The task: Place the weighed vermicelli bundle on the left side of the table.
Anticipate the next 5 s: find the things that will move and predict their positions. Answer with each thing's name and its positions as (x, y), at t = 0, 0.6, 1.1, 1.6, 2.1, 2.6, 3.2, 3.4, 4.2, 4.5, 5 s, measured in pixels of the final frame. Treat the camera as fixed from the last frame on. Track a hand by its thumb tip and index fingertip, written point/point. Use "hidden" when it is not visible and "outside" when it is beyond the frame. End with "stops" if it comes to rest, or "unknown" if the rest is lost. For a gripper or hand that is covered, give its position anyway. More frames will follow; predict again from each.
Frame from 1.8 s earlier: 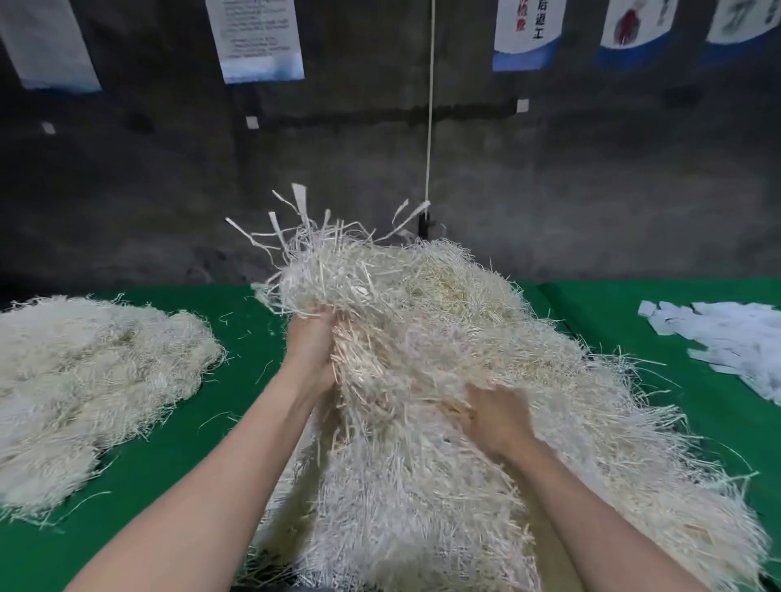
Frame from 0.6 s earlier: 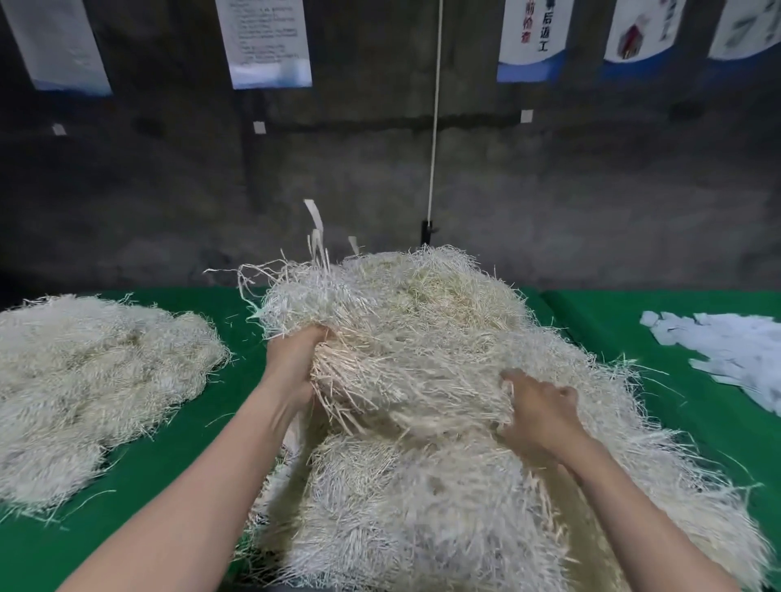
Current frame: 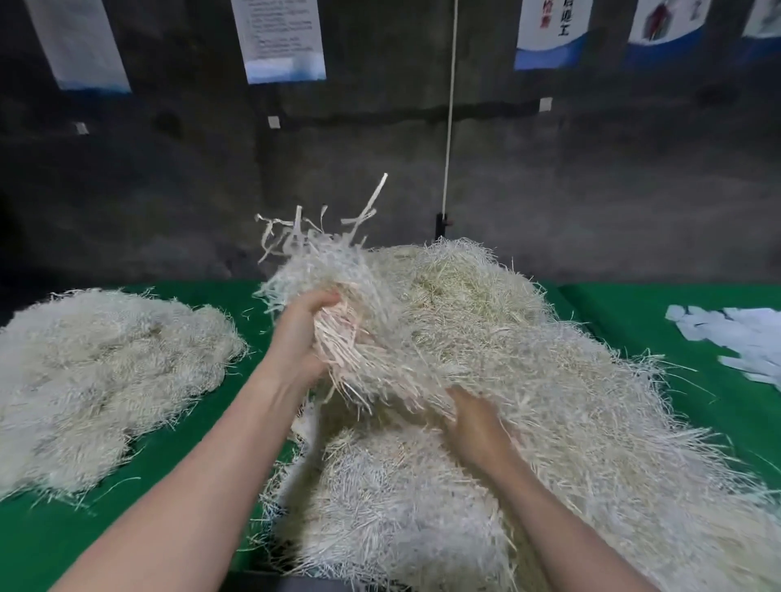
pale vermicelli bundle: (342, 311) (369, 323) (416, 407) (391, 343) (414, 405) (352, 346) (263, 315) (278, 343) (197, 573) (193, 588) outside
left hand: (343, 301)/(341, 286) (362, 304)/(364, 296) (369, 411)/(379, 391) (344, 368)/(344, 347) (391, 391)/(388, 386) (332, 354)/(333, 327) (268, 339)/(269, 344) (286, 379)/(281, 371) (223, 524)/(237, 470) (170, 479)/(178, 458) outside/(248, 563)
right hand: (440, 419)/(437, 384) (375, 451)/(401, 325) (445, 363)/(431, 366) (452, 396)/(477, 358) (459, 399)/(445, 401) (482, 419)/(488, 414) (497, 440)/(518, 443) (435, 421)/(443, 381) (247, 525)/(256, 459) (263, 573)/(256, 499) outside/(275, 585)

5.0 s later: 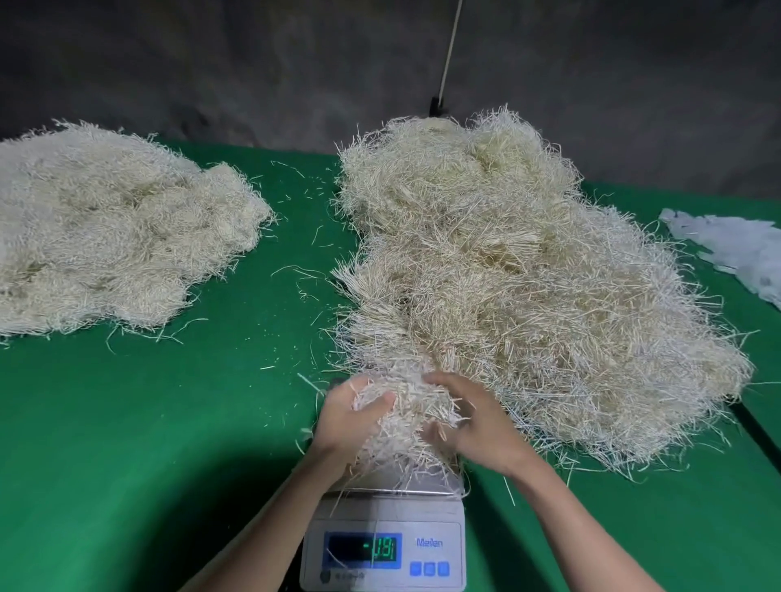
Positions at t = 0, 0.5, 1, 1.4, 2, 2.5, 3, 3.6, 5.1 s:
pale vermicelli bundle: (400, 421) (393, 431) (404, 433) (404, 433) (404, 433) (404, 433) (382, 342) (439, 301) (451, 317)
left hand: (394, 392)/(372, 367) (362, 393)/(374, 380) (350, 386)/(354, 361) (345, 378)/(349, 365) (342, 381)/(354, 370) (337, 391)/(326, 381) (346, 274)/(390, 297) (412, 252)/(418, 269) (423, 273)/(423, 290)
right hand: (416, 427)/(417, 373) (404, 432)/(414, 362) (447, 467)/(452, 348) (466, 429)/(464, 343) (461, 426)/(459, 349) (393, 452)/(408, 335) (365, 385)/(351, 312) (430, 261)/(411, 265) (451, 265)/(441, 291)

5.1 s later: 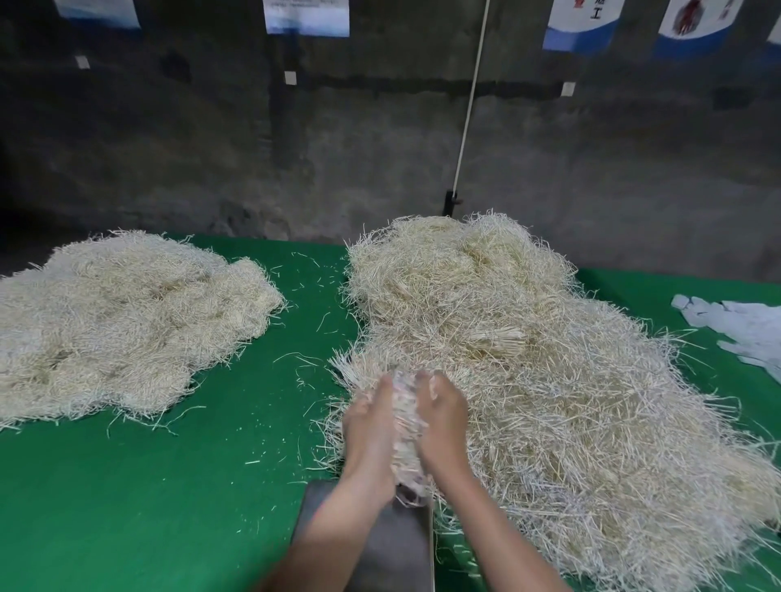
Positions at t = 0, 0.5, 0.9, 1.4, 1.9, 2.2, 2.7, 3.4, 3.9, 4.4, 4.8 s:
pale vermicelli bundle: (405, 427) (386, 419) (407, 374) (392, 431) (400, 455) (388, 457) (381, 430) (396, 443) (412, 401) (403, 429) (394, 433)
left hand: (392, 375)/(396, 390) (370, 351)/(364, 352) (369, 341)/(375, 349) (367, 365)/(374, 395) (387, 388)/(402, 423) (401, 377)/(385, 357) (359, 357)/(374, 392) (381, 382)/(390, 407) (392, 362)/(406, 377) (370, 377)/(391, 403) (382, 410)/(396, 418)
right hand: (417, 368)/(405, 395) (403, 396)/(417, 360) (436, 329)/(428, 338) (415, 385)/(400, 417) (410, 405)/(397, 424) (375, 392)/(384, 347) (396, 391)/(385, 418) (412, 401)/(401, 421) (447, 349)/(436, 349) (410, 412)/(399, 424) (400, 414)/(388, 418)

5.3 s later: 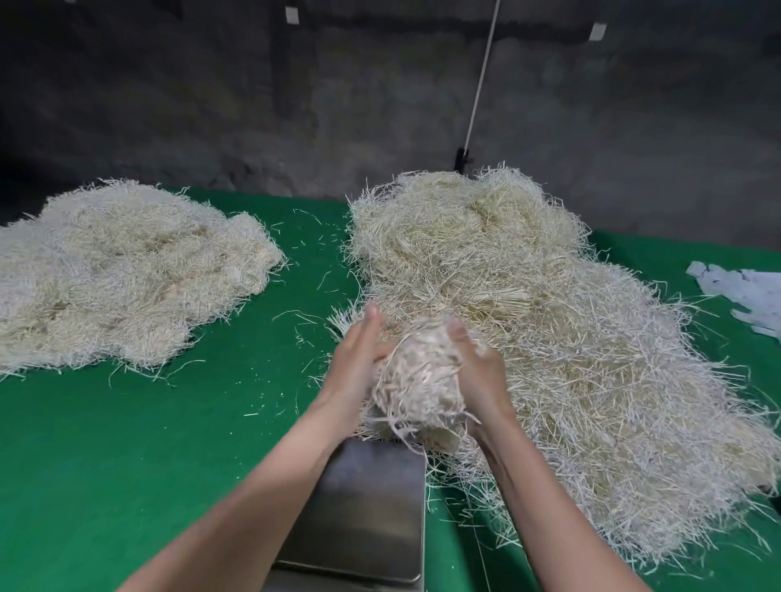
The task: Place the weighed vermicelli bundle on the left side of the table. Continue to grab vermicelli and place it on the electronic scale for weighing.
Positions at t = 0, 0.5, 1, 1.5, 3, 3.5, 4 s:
pale vermicelli bundle: (421, 378) (399, 397) (378, 427) (344, 403) hidden (100, 265) hidden
left hand: (372, 302)/(396, 315) (379, 342)/(399, 379) (402, 348)/(401, 379) (338, 377)/(343, 386) unknown
right hand: (444, 317)/(445, 337) (423, 346)/(399, 373) (397, 345)/(384, 336) (357, 365)/(363, 370) unknown

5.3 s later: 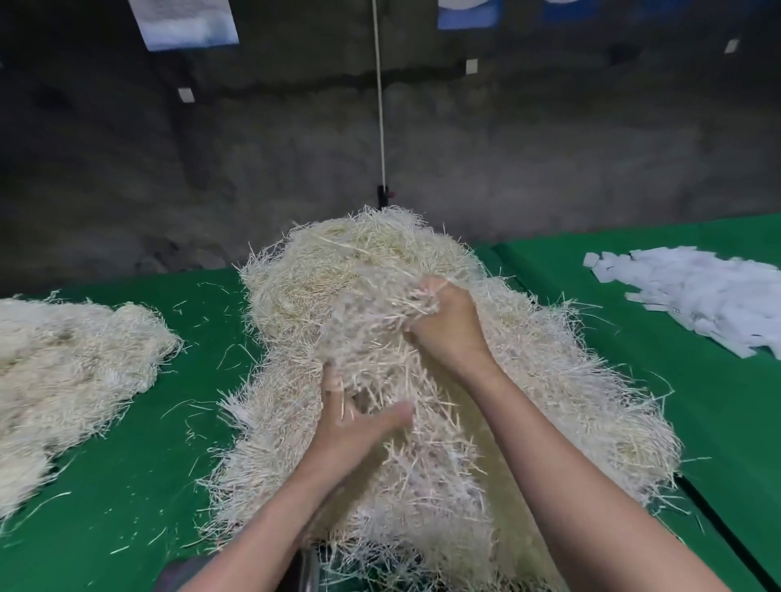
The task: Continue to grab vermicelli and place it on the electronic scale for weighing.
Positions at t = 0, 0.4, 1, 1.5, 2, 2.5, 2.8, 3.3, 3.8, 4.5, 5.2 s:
pale vermicelli bundle: (376, 330) (360, 324) (356, 364) (352, 338) (444, 298) (429, 330) (420, 325) (373, 347) (335, 354) (373, 387) (339, 323)
left hand: (423, 414)/(340, 349) (379, 329)/(374, 324) (329, 325)/(321, 310) (346, 332)/(356, 333) (331, 399)/(322, 388) (376, 367)/(328, 295) (440, 388)/(395, 293) (343, 399)/(329, 362) (310, 329)/(305, 274) (343, 436)/(362, 346) (309, 270)/(314, 272)
right hand: (411, 327)/(401, 288) (454, 296)/(447, 292) (456, 443)/(448, 392) (390, 382)/(391, 340) (464, 283)/(477, 262) (447, 307)/(450, 303) (410, 295)/(412, 288) (448, 360)/(443, 286) (433, 418)/(418, 376) (419, 387)/(409, 344) (453, 436)/(451, 381)

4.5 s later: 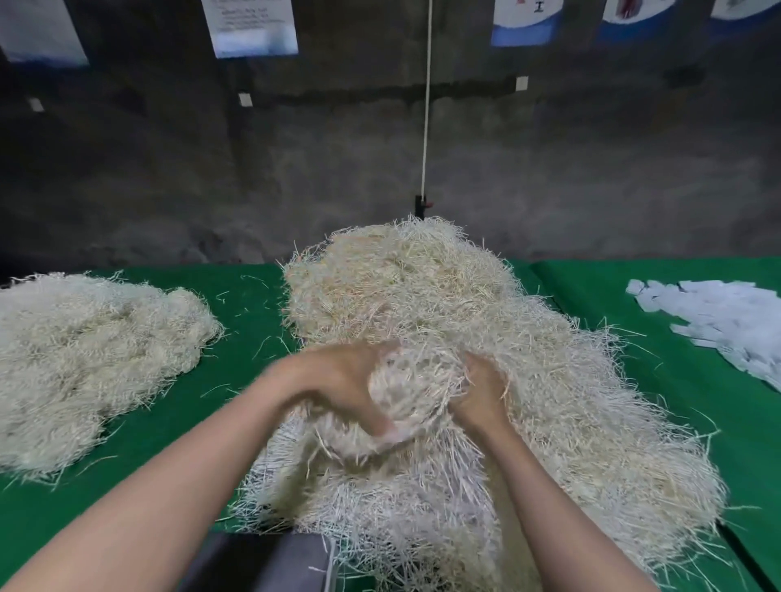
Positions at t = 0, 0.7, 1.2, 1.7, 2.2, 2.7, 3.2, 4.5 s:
pale vermicelli bundle: (409, 391) (382, 325) (373, 303) (339, 316) (354, 308) (405, 358) (385, 348) (345, 298)
left hand: (380, 433)/(402, 349) (363, 272)/(367, 274) (367, 243)/(387, 250) (328, 272)/(331, 272) (319, 239)/(373, 257) (392, 368)/(367, 368) (382, 307)/(378, 311) (343, 266)/(330, 263)
right hand: (453, 396)/(446, 353) (483, 450)/(484, 394) (393, 359)/(411, 306) (478, 450)/(475, 416) (397, 370)/(398, 328) (427, 373)/(438, 363) (433, 416)/(434, 386) (358, 391)/(403, 299)

